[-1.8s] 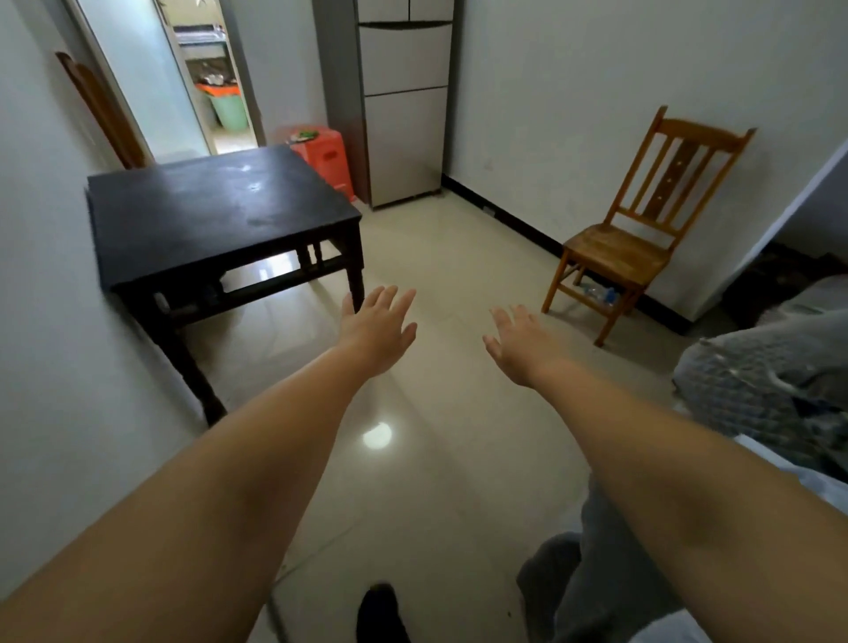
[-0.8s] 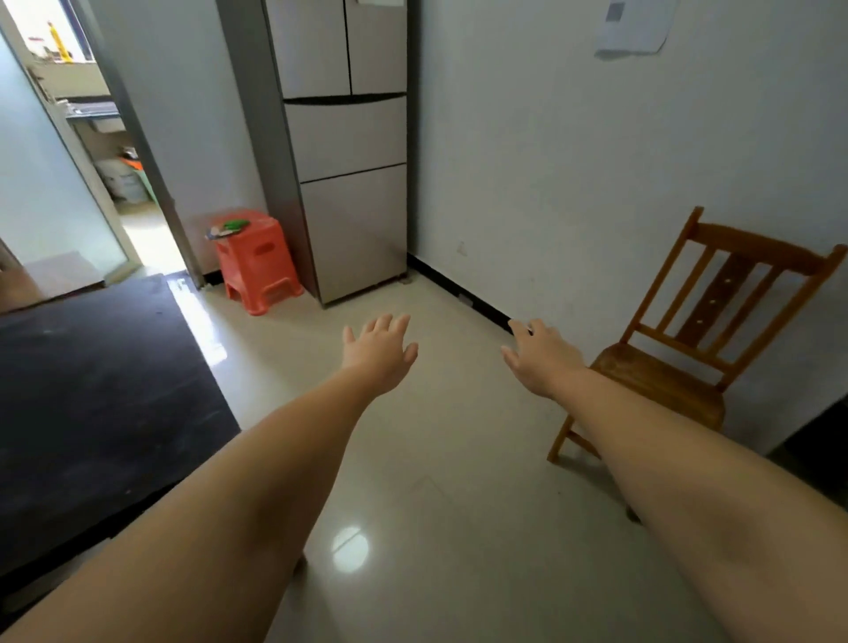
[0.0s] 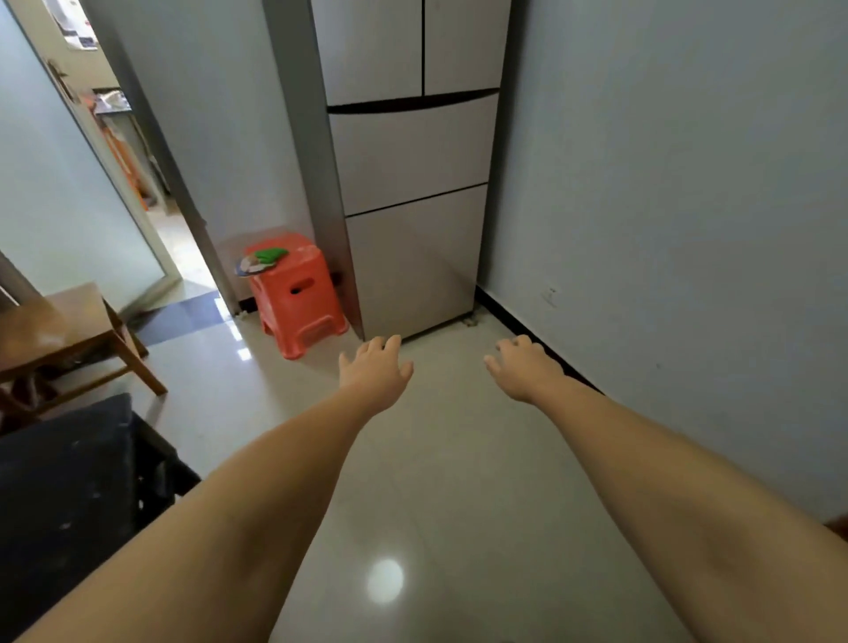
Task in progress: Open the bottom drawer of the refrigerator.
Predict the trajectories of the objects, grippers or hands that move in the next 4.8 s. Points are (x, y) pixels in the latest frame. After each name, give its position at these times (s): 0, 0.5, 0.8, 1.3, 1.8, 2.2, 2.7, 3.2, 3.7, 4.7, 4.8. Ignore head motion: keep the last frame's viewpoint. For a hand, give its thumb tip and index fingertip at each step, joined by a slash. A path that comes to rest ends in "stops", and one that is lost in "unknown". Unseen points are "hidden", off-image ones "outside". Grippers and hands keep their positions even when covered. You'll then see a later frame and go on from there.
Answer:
refrigerator middle compartment door: (415, 152) (415, 152) (415, 152) (415, 152) (421, 144) (426, 148) (444, 170) (507, 185) (542, 170) (553, 164) (552, 226)
left hand: (408, 361)/(396, 336) (399, 233)/(388, 222) (374, 202)/(362, 198) (348, 143)/(327, 144) (347, 136)/(332, 140) (356, 139)/(341, 142) (393, 136)/(397, 127) (510, 139)/(516, 115) (583, 132)/(582, 111) (548, 128)/(544, 118) (522, 135)/(519, 131)
right hand: (488, 354)/(503, 347) (460, 232)/(470, 231) (427, 188)/(433, 188) (388, 122)/(392, 116) (372, 127)/(373, 121) (387, 130)/(380, 123) (442, 119)/(439, 128) (508, 133)/(524, 122) (604, 132)/(601, 113) (568, 123)/(562, 119) (538, 130)/(531, 128)

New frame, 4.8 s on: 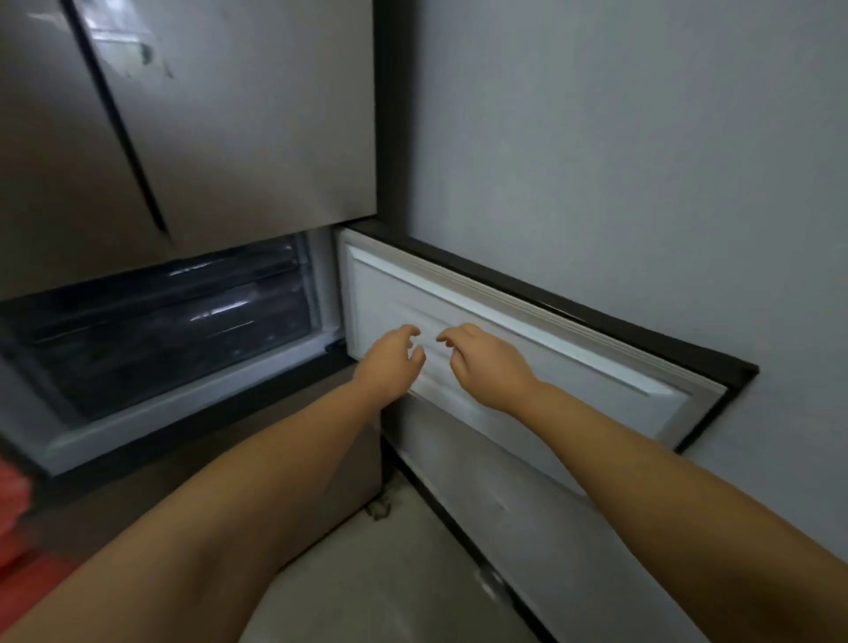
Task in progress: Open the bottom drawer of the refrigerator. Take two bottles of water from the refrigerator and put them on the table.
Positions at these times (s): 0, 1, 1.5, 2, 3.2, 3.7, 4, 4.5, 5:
clear plastic refrigerator drawer: (179, 342) (211, 361) (229, 372) (245, 418) (244, 427) stops
water bottle with red and white label: hidden hidden (159, 389) (159, 389) (205, 456) (244, 462) (260, 400) (376, 374) (478, 518)
water bottle with red and white label: hidden hidden (270, 346) (270, 346) (302, 405) (330, 411) (348, 369) (466, 374) (587, 577)

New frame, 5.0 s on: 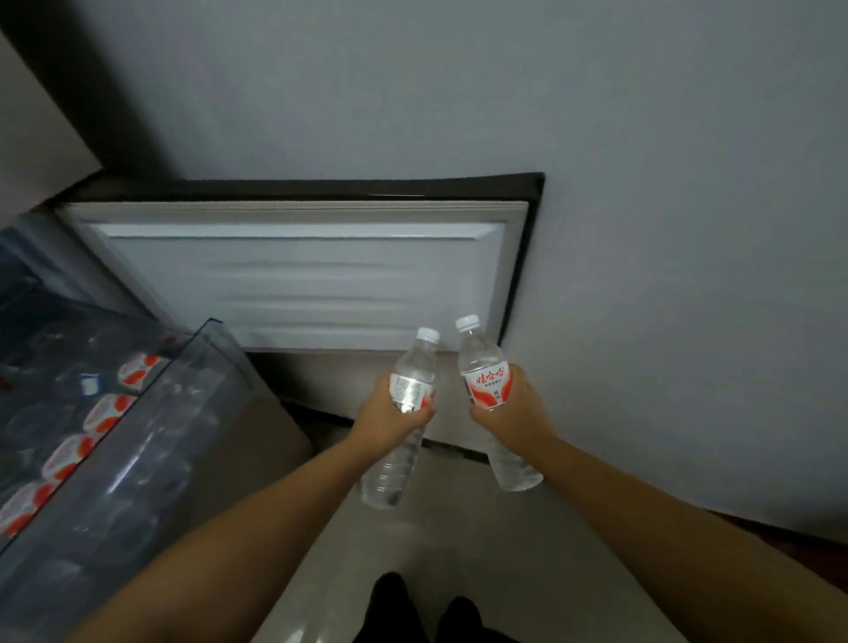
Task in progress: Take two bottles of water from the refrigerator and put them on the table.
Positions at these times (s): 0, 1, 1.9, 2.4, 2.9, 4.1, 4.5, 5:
water bottle with red and white label: (401, 418) outside outside hidden hidden hidden hidden hidden
water bottle with red and white label: (497, 404) outside hidden hidden hidden hidden hidden hidden
left hand: (435, 409)/(408, 380) outside unknown
right hand: (466, 408)/(492, 373) outside unknown

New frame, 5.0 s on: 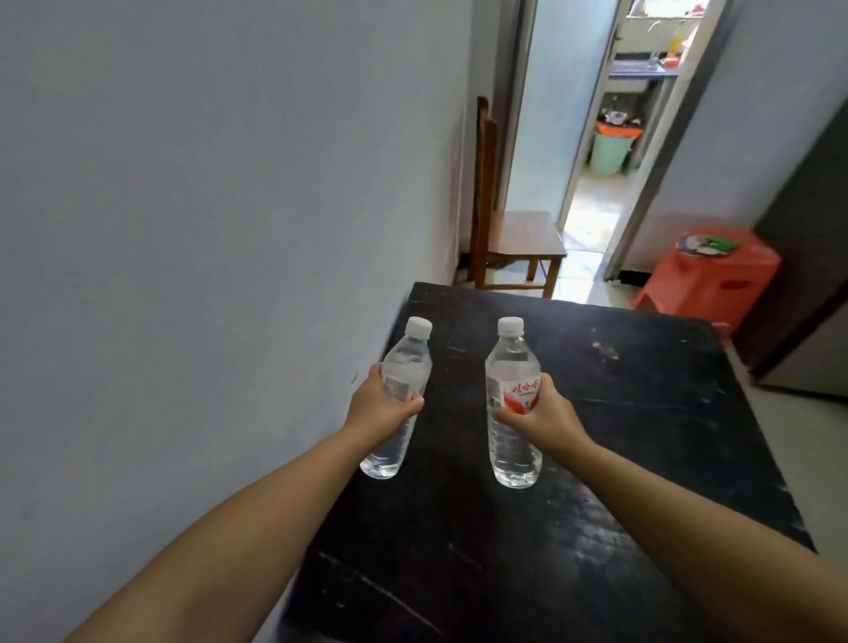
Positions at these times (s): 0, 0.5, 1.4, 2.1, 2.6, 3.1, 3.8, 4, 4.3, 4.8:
water bottle with red and white label: (398, 398) (436, 291) (433, 288) (433, 288) (433, 288) hidden hidden hidden hidden hidden
water bottle with red and white label: (513, 403) (490, 296) (488, 290) (488, 290) (488, 290) hidden hidden hidden hidden hidden
left hand: (424, 400)/(398, 374) (452, 296)/(431, 279) (435, 306)/(413, 297) (379, 375)/(378, 372) (327, 507)/(321, 498) outside unknown
right hand: (490, 409)/(516, 382) (475, 308)/(495, 282) (491, 330)/(521, 319) (449, 387)/(454, 394) (388, 462)/(399, 464) outside unknown

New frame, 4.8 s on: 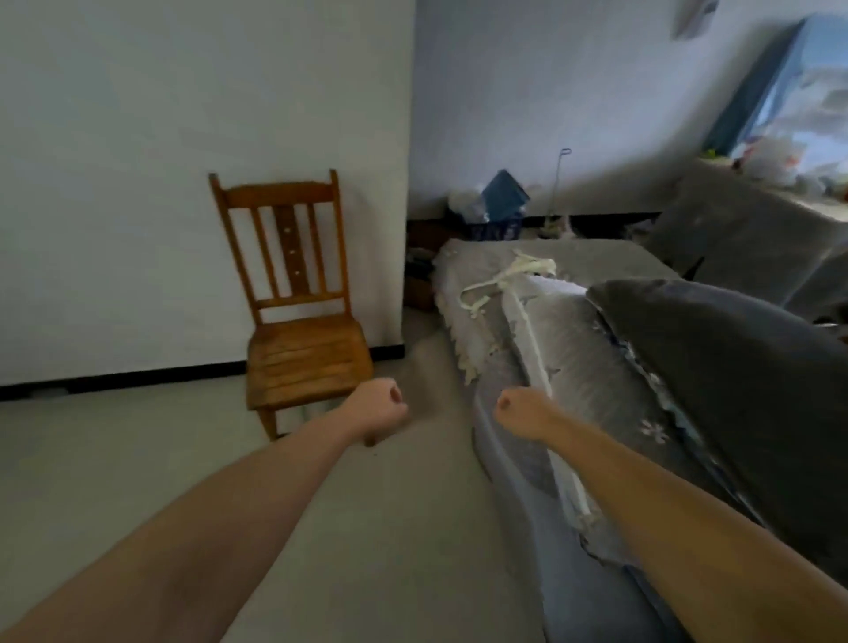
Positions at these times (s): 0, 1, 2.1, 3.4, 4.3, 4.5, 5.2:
left hand: (406, 406)/(401, 406) outside outside outside outside outside outside
right hand: (500, 405)/(503, 422) (98, 292)/(115, 300) outside outside outside outside outside

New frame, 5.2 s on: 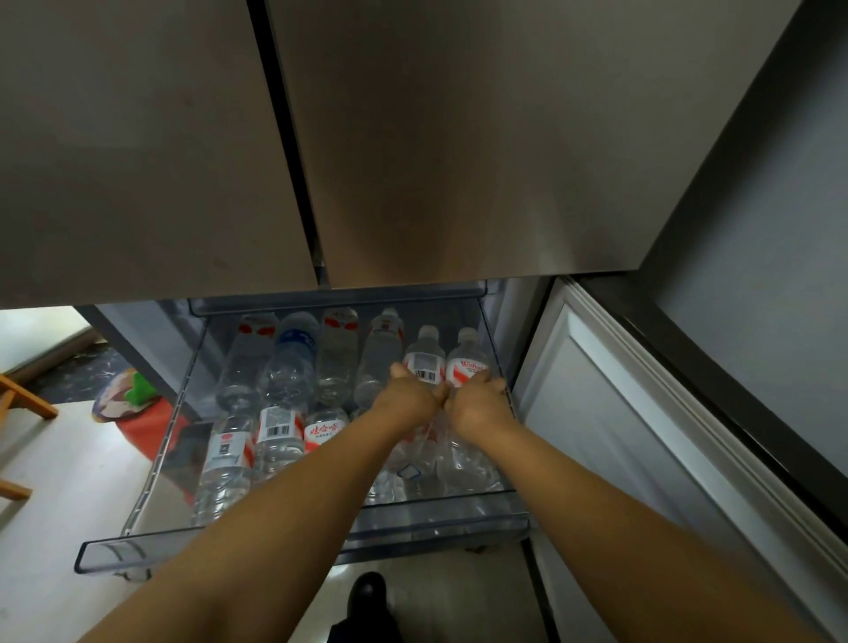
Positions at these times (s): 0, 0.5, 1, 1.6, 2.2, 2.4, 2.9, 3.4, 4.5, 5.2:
water bottle with red and white label: (419, 395) (405, 391) (415, 417) outside hidden hidden hidden hidden hidden hidden
water bottle with red and white label: (468, 398) (466, 397) (496, 432) outside hidden hidden hidden hidden hidden hidden
left hand: (447, 385)/(400, 373) (423, 370)/(405, 368) (439, 395)/(452, 409) outside unknown
right hand: (448, 391)/(495, 369) (452, 378)/(456, 382) (477, 385)/(480, 384) outside unknown

